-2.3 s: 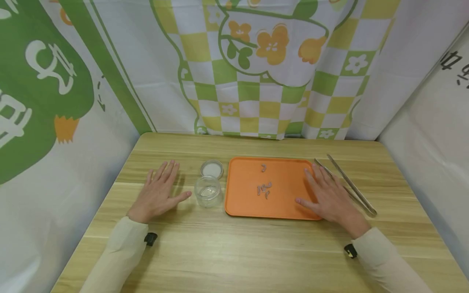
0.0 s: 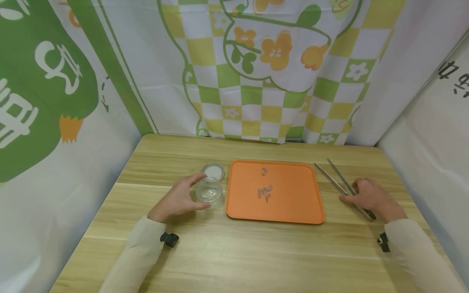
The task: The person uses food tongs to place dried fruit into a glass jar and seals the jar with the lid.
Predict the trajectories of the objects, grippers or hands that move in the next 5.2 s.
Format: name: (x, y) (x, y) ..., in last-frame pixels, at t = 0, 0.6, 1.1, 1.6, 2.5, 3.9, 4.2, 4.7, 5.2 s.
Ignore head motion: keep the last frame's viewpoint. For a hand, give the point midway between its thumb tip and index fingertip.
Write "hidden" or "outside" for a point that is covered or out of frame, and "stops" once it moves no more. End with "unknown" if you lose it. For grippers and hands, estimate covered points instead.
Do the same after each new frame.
metal food tongs: (344, 189) (344, 188) (344, 188) (345, 184) (342, 179) (321, 183) (313, 188) (302, 191) (298, 193)
right hand: (338, 191) (337, 191) (337, 192) (339, 190) (338, 187) (322, 190) (316, 194) (308, 198) (302, 198)

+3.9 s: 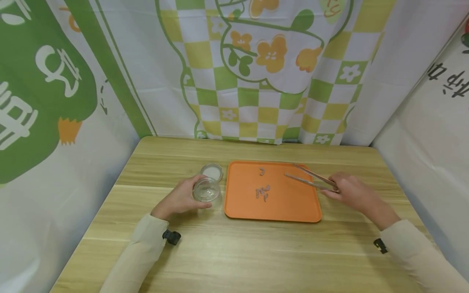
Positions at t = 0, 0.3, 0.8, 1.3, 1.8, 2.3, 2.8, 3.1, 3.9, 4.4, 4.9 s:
metal food tongs: (317, 181) (308, 186) (299, 189) (295, 191) (293, 192) (292, 193) (292, 194) (294, 191) (283, 185) (266, 185) (248, 183)
small dried fruit piece: (267, 188) (267, 188) (267, 188) (267, 188) (267, 188) (268, 189) (268, 188) (268, 185) (255, 182) (238, 183) (219, 182)
right hand: (318, 189) (312, 193) (305, 197) (299, 197) (296, 199) (295, 199) (296, 200) (297, 198) (289, 194) (274, 191) (257, 189)

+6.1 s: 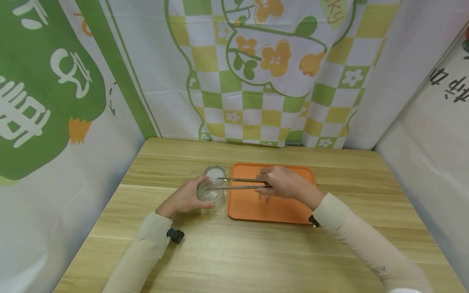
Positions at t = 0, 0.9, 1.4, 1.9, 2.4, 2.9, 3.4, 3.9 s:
metal food tongs: (243, 184) (274, 180) (284, 177) stops
right hand: (252, 189) (280, 187) (290, 186) stops

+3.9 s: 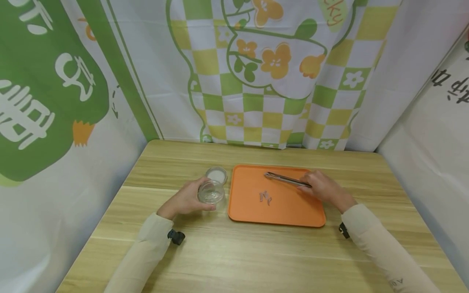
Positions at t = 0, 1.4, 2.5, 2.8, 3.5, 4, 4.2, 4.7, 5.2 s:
metal food tongs: (288, 180) (283, 177) (266, 179) (258, 180) (241, 185) (237, 188) (237, 188) (247, 183) (262, 186)
curled dried fruit piece: (267, 175) (258, 172) (239, 176) (231, 179) (213, 185) (210, 188) hidden hidden hidden
right hand: (291, 188) (286, 185) (271, 186) (263, 187) (248, 191) (245, 193) (245, 194) (253, 190) (268, 191)

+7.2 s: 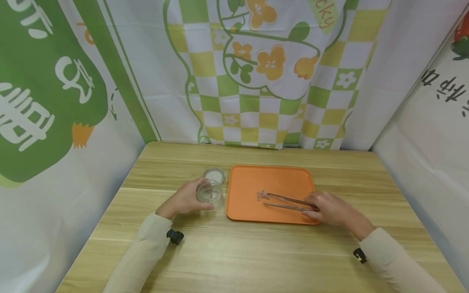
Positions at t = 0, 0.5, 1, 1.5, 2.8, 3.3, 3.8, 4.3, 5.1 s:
metal food tongs: (292, 203) (291, 202) (291, 201) (287, 200) (250, 194) (239, 189) (241, 186) (252, 186) (274, 191)
small dried fruit piece: (267, 199) (267, 198) (266, 197) (262, 196) (222, 193) (210, 189) hidden hidden hidden
right hand: (298, 212) (295, 209) (296, 209) (292, 208) (256, 200) (247, 195) (250, 193) (259, 193) (279, 198)

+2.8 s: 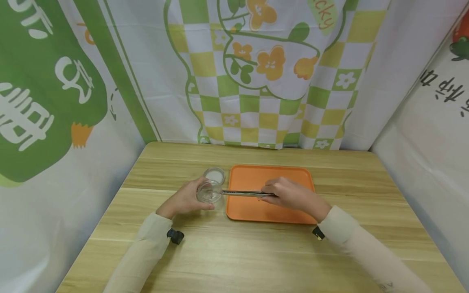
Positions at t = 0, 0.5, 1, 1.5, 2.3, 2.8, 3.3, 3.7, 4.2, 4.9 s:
metal food tongs: (250, 194) (239, 189) (241, 186) (252, 186) (274, 191) (286, 197) stops
small dried fruit piece: (222, 193) (210, 189) hidden hidden hidden hidden hidden hidden hidden hidden
right hand: (256, 200) (247, 195) (250, 193) (259, 193) (280, 198) (291, 205) stops

